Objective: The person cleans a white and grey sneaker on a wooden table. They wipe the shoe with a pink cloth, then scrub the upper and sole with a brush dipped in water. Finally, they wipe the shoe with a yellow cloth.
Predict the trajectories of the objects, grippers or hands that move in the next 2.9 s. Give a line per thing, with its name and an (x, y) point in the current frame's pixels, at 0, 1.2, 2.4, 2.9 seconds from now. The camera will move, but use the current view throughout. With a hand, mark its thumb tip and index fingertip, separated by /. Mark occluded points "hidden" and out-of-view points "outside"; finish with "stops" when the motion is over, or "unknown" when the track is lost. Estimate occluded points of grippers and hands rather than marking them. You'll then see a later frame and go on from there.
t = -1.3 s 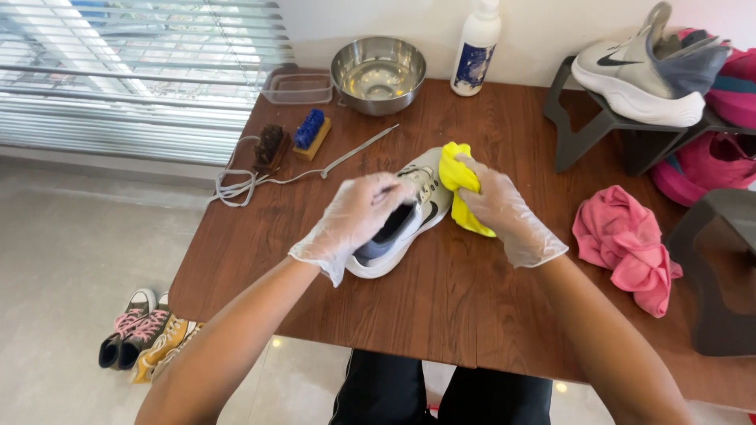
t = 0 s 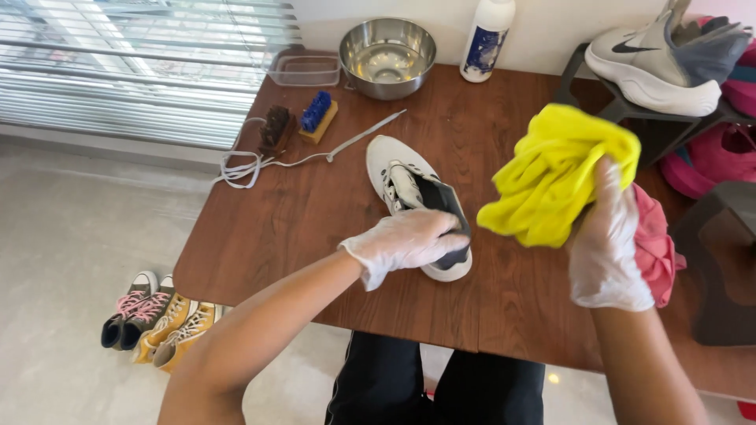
white and grey sneaker: (417, 203) (431, 215) (450, 238) (453, 240)
yellow cloth: (558, 175) (604, 188) (518, 190) (545, 90)
left hand: (467, 240)/(445, 246) (494, 295)/(443, 282) (432, 310)/(428, 280) (429, 305)/(422, 289)
right hand: (613, 161)/(589, 142) (667, 179)/(641, 145) (530, 149)/(524, 138) (498, 135)/(515, 76)

